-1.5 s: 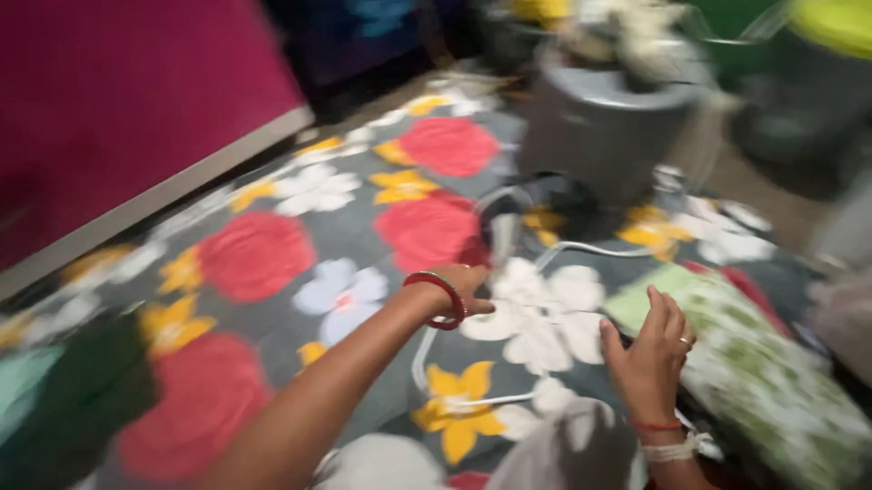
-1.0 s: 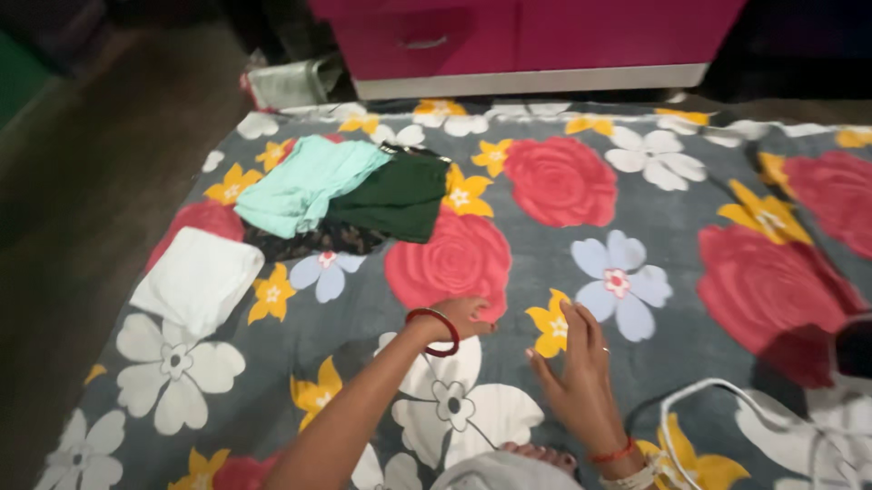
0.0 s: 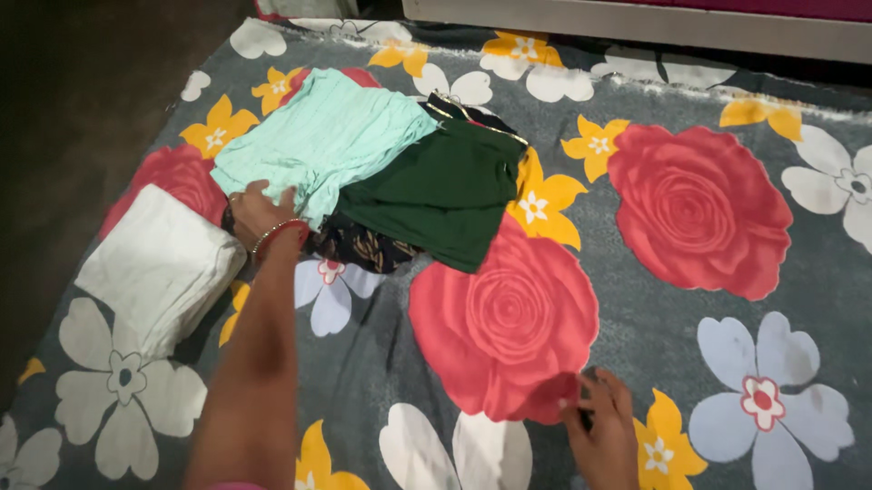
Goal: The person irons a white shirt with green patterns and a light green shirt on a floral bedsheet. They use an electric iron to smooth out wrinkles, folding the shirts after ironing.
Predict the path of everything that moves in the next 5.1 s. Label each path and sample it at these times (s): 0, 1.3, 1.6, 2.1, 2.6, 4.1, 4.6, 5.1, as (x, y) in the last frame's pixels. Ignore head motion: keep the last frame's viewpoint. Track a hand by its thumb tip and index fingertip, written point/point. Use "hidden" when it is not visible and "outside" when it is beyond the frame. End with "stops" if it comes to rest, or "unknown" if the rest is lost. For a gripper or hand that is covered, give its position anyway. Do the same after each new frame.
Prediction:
mint green striped shirt: (311, 150) outside outside (633, 427) (600, 445) outside (603, 488) outside
left hand: (290, 193)/(268, 187) (538, 450)/(530, 414) (596, 427)/(667, 383) (323, 239)/(333, 219) (197, 304)/(272, 332) (557, 487)/(589, 415) (541, 489)/(521, 451) outside
right hand: (560, 405)/(579, 375) outside/(848, 464) outside outside unknown

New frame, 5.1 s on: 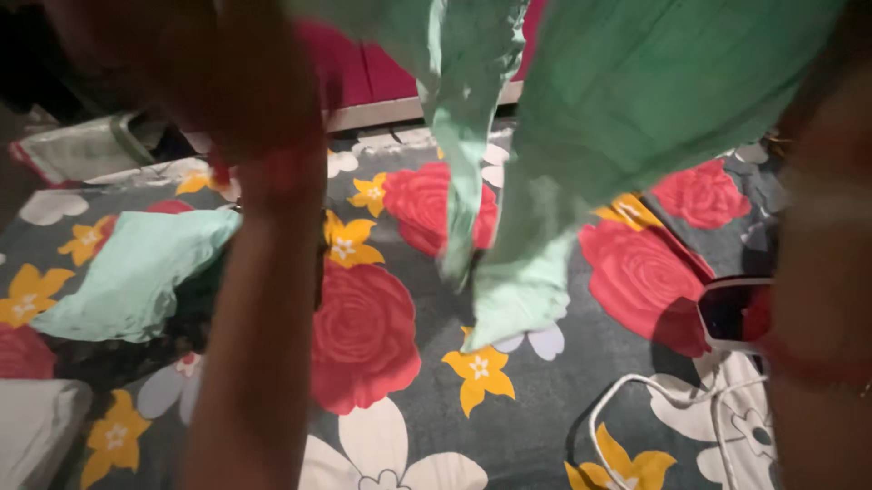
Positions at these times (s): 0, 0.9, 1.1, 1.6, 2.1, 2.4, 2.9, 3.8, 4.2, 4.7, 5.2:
mint green striped shirt: (586, 109) (490, 303) (485, 308) (483, 289) (470, 239) (457, 223) (485, 271) (504, 318) (503, 321) (503, 297) (504, 275)
left hand: (289, 36)/outside (358, 426)/(366, 410) (346, 439)/(370, 425) (499, 434)/(512, 393) (384, 274)/(400, 270) (382, 242)/(397, 228) (530, 430)/(557, 414) (413, 443)/(428, 429) outside/(427, 477) (478, 279)/(478, 267) (506, 262)/(503, 252)
right hand: (660, 92)/(663, 80) (590, 451)/(589, 430) (585, 470)/(586, 428) (668, 458)/(668, 449) (515, 353)/(531, 331) (501, 318)/(503, 311) (600, 285)/(590, 295) (619, 458)/(642, 463) (613, 472)/(634, 477) (595, 297)/(608, 300) (620, 255)/(630, 262)

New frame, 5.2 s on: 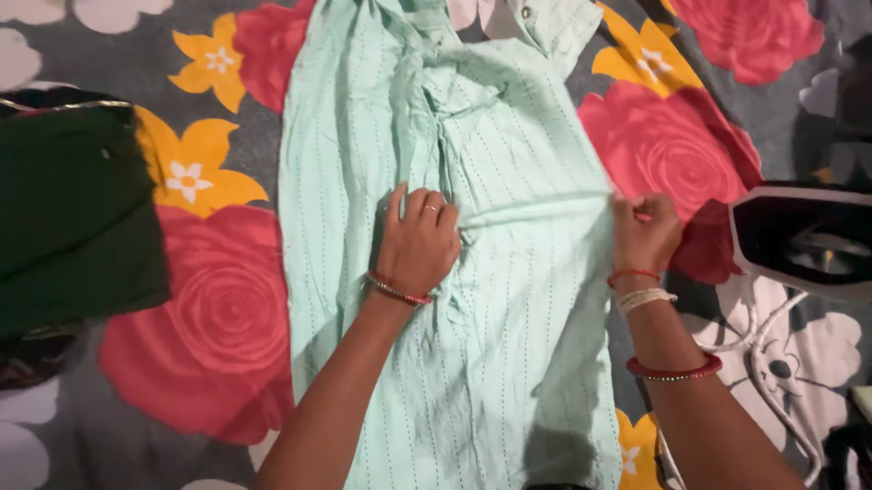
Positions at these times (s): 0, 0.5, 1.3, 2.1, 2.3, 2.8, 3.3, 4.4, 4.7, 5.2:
mint green striped shirt: (450, 238) (454, 240) (466, 256) (475, 263) (470, 252) (455, 264) (458, 262) (459, 259) (453, 255) (451, 257)
navy and white electric iron: (807, 241) (807, 241) (807, 241) outside (786, 285) (600, 273) (615, 319) (593, 376) (611, 250) (571, 309)
left hand: (453, 229)/(447, 215) (460, 235)/(434, 216) (447, 233)/(436, 216) (489, 296)/(484, 254) (464, 299)/(473, 262) (460, 301)/(464, 265) (473, 309)/(469, 285) (499, 339)/(495, 317) (472, 260)/(444, 222) (444, 253)/(423, 230)
right hand: (618, 193)/(630, 202) (603, 325)/(620, 342) (632, 435)/(654, 443) outside (826, 360)/outside (614, 258)/(629, 212) (626, 301)/(646, 255) (593, 358)/(633, 336) (609, 223)/(650, 209) (571, 290)/(609, 271)

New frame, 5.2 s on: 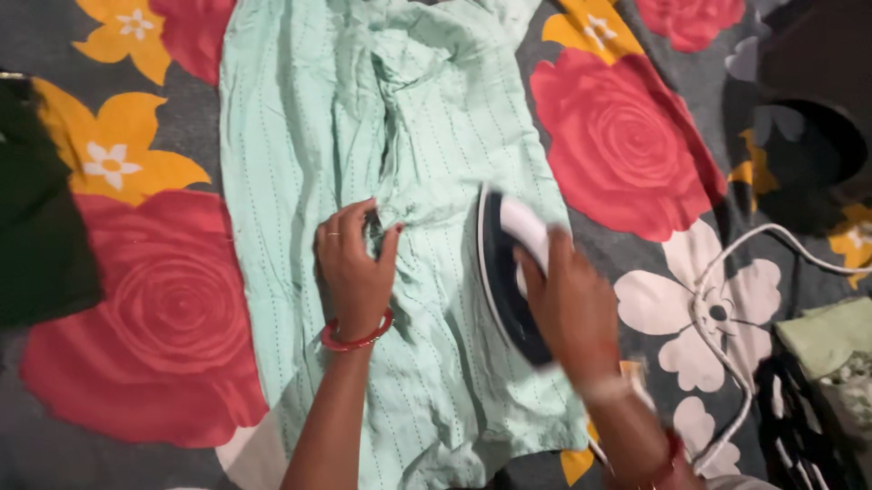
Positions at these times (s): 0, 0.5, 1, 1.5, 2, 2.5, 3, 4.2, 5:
mint green striped shirt: (402, 231) (434, 245) (426, 241) (412, 238) (410, 246) (410, 243) (411, 248) (408, 245) (412, 256)
navy and white electric iron: (522, 275) (496, 345) (470, 322) (453, 271) (462, 261) (474, 319) (475, 332) (468, 261) (536, 296)
left hand: (395, 227)/(371, 205) (411, 254)/(392, 218) (394, 246)/(383, 242) (353, 237)/(345, 236) (358, 240)/(353, 238) (357, 240)/(356, 220) (358, 245)/(359, 230) stops
right hand: (521, 256)/(556, 236) (494, 342)/(528, 310) (474, 307)/(508, 275) (454, 240)/(488, 223) (463, 230)/(497, 219) (481, 310)/(513, 279) (490, 323)/(519, 290) (492, 251)/(510, 208) (573, 303)/(577, 261)

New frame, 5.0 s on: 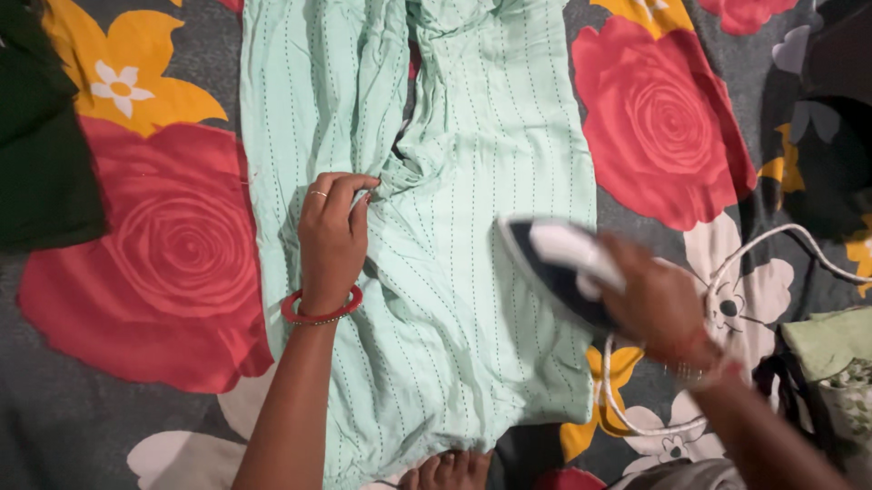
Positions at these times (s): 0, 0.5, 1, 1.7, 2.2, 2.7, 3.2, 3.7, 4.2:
mint green striped shirt: (422, 218) (425, 216) (424, 219) (436, 146) (429, 168) (427, 152) (438, 169) (427, 174) (433, 178)
navy and white electric iron: (572, 272) (696, 219) (764, 214) stops
left hand: (362, 200)/(371, 184) (364, 201)/(373, 185) (401, 181)/(364, 151) outside (500, 306)/(509, 263) (479, 240)/(469, 235) (447, 320)/(469, 287) (397, 396)/(410, 376) (406, 414)/(401, 389)
right hand: (586, 280)/(595, 236) (709, 206)/(743, 181) (581, 210)/(624, 197) (630, 37)/outside (586, 298)/(609, 263) (570, 245)/(598, 224) (648, 269)/(658, 254) (622, 287)/(631, 278) (744, 236)/(756, 229)

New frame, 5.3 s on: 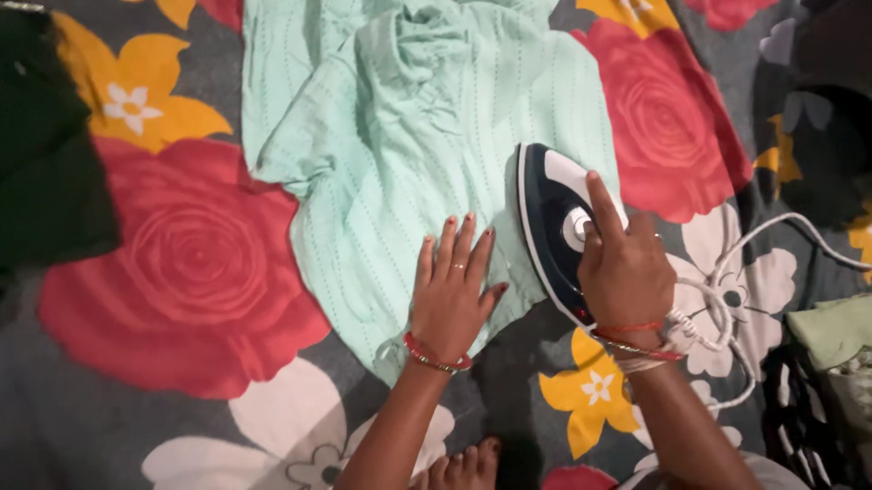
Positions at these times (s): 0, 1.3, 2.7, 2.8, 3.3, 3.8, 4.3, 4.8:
mint green striped shirt: (429, 163) (436, 112) (450, 124) (446, 130) (459, 138) (445, 138) (445, 149) (436, 152)
navy and white electric iron: (572, 231) (810, 243) (802, 298) (798, 294) (786, 269) (651, 205) (580, 229) (563, 212)
left hand: (503, 282)/(486, 229) (609, 206)/(624, 200) (587, 262)/(600, 248) (570, 276)/(585, 258) (508, 300)/(526, 263) (432, 362)/(441, 338) (380, 308)/(383, 299) (279, 192)/(270, 202)
right hand: (594, 222)/(597, 168) (803, 282)/(814, 305) (796, 327)/(809, 338) (789, 320)/(806, 332) (763, 290)/(781, 306) (614, 221)/(637, 192) (590, 233)/(603, 211) (590, 216)/(608, 200)

